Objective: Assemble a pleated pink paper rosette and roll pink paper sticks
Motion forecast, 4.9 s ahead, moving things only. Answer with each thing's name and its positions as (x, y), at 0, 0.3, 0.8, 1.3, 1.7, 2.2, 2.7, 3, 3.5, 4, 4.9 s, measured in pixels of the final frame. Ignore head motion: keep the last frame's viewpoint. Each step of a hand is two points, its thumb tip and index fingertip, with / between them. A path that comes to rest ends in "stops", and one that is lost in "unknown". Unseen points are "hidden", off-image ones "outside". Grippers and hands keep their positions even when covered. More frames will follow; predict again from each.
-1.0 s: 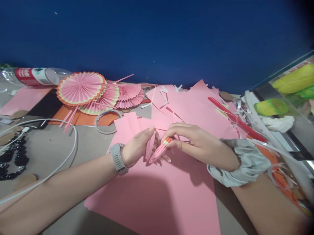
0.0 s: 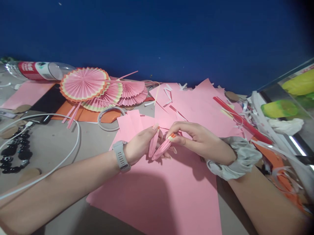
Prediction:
pleated pink paper rosette with orange and yellow rim: (158, 149) (157, 149) (155, 147) (158, 153) (156, 148) (157, 146) (157, 147) (158, 148) (157, 148) (159, 143) (160, 143)
left hand: (161, 124)/(164, 139) (161, 124)/(165, 140) (155, 122)/(160, 135) (153, 124)/(159, 133) (154, 122)/(163, 135) (160, 123)/(164, 137) (165, 126)/(172, 140) (166, 128)/(169, 140) (162, 129)/(169, 144) (161, 128)/(163, 139) (162, 130)/(164, 141)
right hand: (171, 139)/(169, 141) (171, 135)/(170, 138) (169, 135)/(168, 139) (174, 143)/(173, 145) (171, 135)/(169, 138) (167, 136)/(166, 138) (168, 137)/(167, 137) (167, 139)/(169, 138) stops

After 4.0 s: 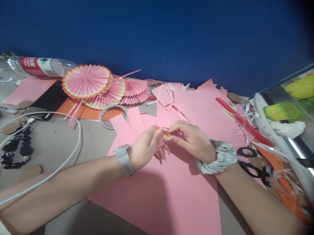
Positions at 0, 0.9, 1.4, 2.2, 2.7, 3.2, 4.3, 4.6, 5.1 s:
pleated pink paper rosette with orange and yellow rim: (161, 142) (162, 142) (163, 145) (163, 143) (161, 143) (161, 143) (158, 135) stops
left hand: (164, 127)/(165, 139) (165, 130)/(167, 141) (166, 132)/(165, 144) (166, 133)/(165, 144) (163, 129)/(165, 139) (162, 128)/(164, 138) (156, 122)/(158, 128) (156, 122)/(161, 126) (157, 122)/(159, 129)
right hand: (167, 137)/(168, 137) (167, 138)/(167, 137) (168, 140)/(170, 137) (168, 140)/(170, 136) (166, 138)/(162, 132) (166, 137)/(164, 131) (152, 153)/(162, 116) stops

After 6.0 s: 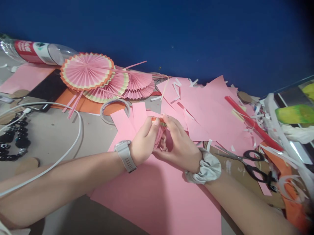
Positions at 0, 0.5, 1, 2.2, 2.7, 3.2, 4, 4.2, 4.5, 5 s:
pleated pink paper rosette with orange and yellow rim: (160, 132) (158, 131) (167, 137) (184, 134) (186, 137) (184, 139) (190, 143) (190, 147) (191, 147) (189, 150)
left hand: (161, 118)/(162, 126) (157, 112)/(161, 137) unknown
right hand: (153, 148)/(161, 114) (152, 148)/(163, 111) (163, 152)/(162, 119) (196, 138)/(204, 129) (194, 139)/(203, 132) (187, 145)/(186, 137) (203, 146)/(196, 143) (205, 147)/(199, 143) (203, 149)/(197, 144) (189, 152)/(192, 154)

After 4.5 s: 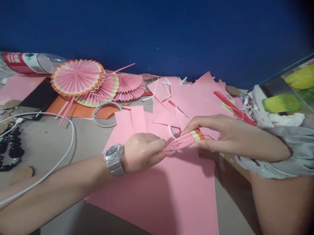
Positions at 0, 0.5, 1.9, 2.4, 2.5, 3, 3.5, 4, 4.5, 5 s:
pleated pink paper rosette with orange and yellow rim: (181, 142) (178, 145) (171, 160) (159, 165) (159, 166) (153, 161) (160, 148) (161, 141) (167, 137) (167, 134)
left hand: (172, 151)/(161, 153) (172, 149)/(169, 146) (170, 172)/(181, 166) unknown
right hand: (191, 142)/(186, 138) (177, 147)/(181, 149) (178, 157)/(178, 162) (171, 159)/(165, 163) (171, 161)/(159, 164) (167, 180)/(166, 145) (156, 159)/(168, 142) (163, 151)/(168, 134) (179, 136)/(174, 136) (177, 131)/(173, 133)

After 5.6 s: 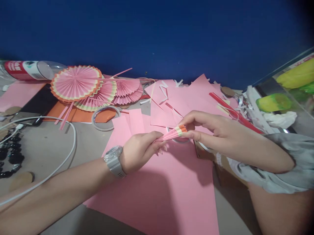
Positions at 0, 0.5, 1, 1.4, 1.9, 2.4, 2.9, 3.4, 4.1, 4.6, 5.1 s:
pleated pink paper rosette with orange and yellow rim: (171, 134) (169, 124) (163, 123) (163, 126) (179, 126) (175, 124) (174, 119) (171, 112) (169, 106) (168, 106) (160, 101)
left hand: (163, 141)/(166, 145) (162, 129)/(161, 133) (154, 119)/(151, 127) (154, 118)/(151, 125) (137, 110)/(144, 110) (159, 125)/(159, 128) (155, 120)/(159, 126) (157, 125)/(162, 124) (160, 128)/(162, 129) (163, 130)/(162, 134) (156, 124)/(158, 126)
right hand: (184, 130)/(182, 130) (184, 125)/(173, 111) (183, 125)/(182, 128) (182, 119)/(179, 121) (200, 113)/(199, 118) (206, 104)/(189, 104) (192, 113)/(184, 110) (197, 100)/(193, 102) (200, 98)/(197, 104) (197, 101)/(196, 105) (200, 101)/(189, 91)

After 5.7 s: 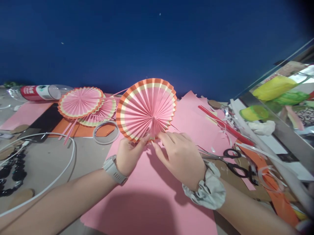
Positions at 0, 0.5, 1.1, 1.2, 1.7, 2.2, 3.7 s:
pleated pink paper rosette with orange and yellow rim: (149, 112) (154, 115) (150, 116) (151, 116) (149, 116) (155, 114) (144, 120)
left hand: (149, 137)/(151, 138) (153, 141)/(155, 137) (146, 134)/(151, 129) (147, 134)/(152, 128) (151, 138)/(153, 130) unknown
right hand: (156, 142)/(159, 141) (160, 139)/(162, 143) (156, 139)/(157, 142) (155, 138)/(157, 141) (152, 137)/(155, 140) (164, 134)/(164, 135) (161, 134)/(159, 126)

